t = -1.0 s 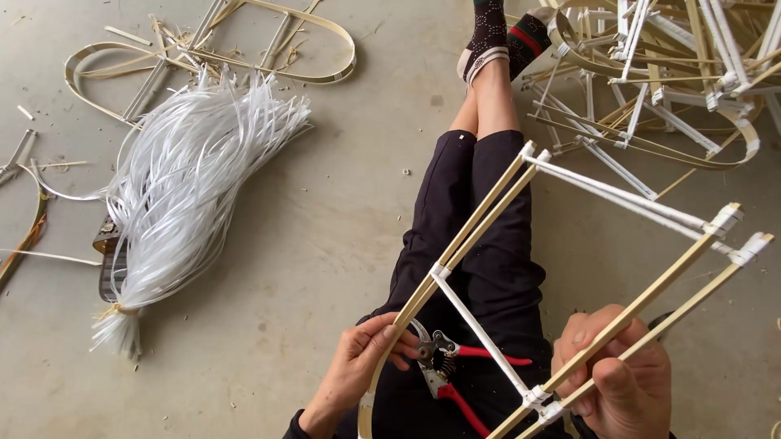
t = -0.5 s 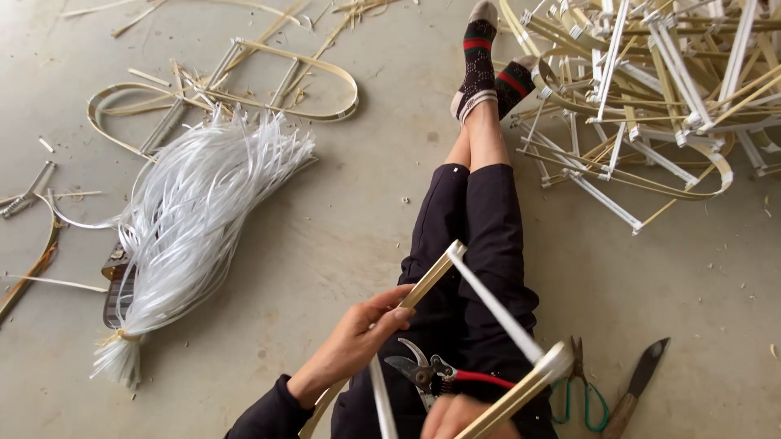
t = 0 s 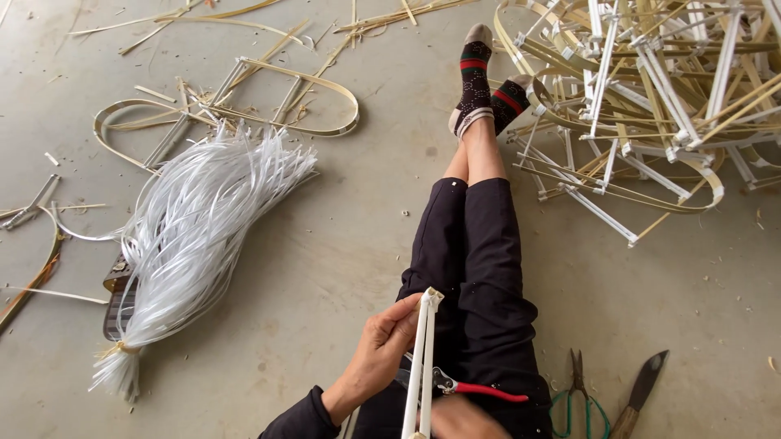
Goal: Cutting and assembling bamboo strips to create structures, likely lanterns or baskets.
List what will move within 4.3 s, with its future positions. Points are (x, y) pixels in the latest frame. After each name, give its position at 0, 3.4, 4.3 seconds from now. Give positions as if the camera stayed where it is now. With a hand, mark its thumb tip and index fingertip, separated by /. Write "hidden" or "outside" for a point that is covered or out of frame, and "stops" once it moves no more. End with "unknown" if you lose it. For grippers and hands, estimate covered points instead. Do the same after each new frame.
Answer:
arched bamboo frame with white crossbars: (420, 372) (465, 387) (444, 400)
red-handled pruning shears: (451, 385) (510, 354) (515, 392)
left hand: (420, 313)/(437, 298) (453, 360)/(468, 352) (439, 374)/(456, 362)

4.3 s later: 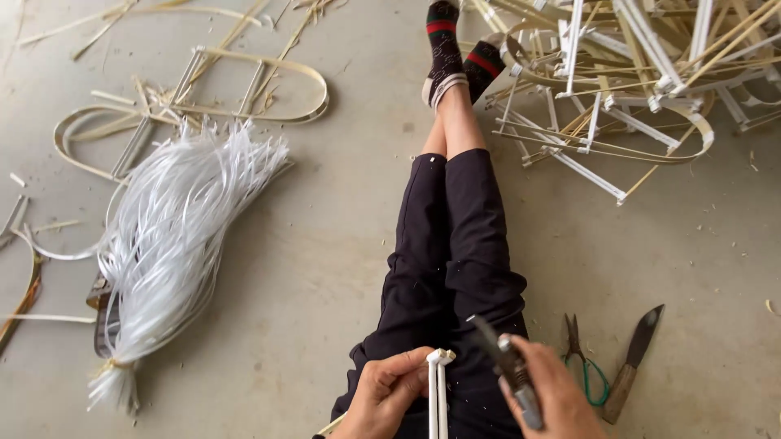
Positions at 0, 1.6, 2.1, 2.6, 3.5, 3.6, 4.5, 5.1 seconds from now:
arched bamboo frame with white crossbars: (437, 395) (485, 329) (672, 290) (644, 240) (643, 242) (639, 247) (667, 258) (660, 253)
red-handled pruning shears: (512, 372) (459, 378) stops
knife with wooden handle: (631, 363) (631, 363) (631, 363) (621, 369) (534, 318) (531, 320) (703, 282) (571, 281)
left hand: (429, 369)/(446, 355) (455, 205)/(467, 189) (562, 281)/(561, 266) (547, 268)/(542, 258) (544, 269)/(538, 263) (543, 267)/(537, 262) (548, 278)/(546, 268) (547, 276)/(544, 267)

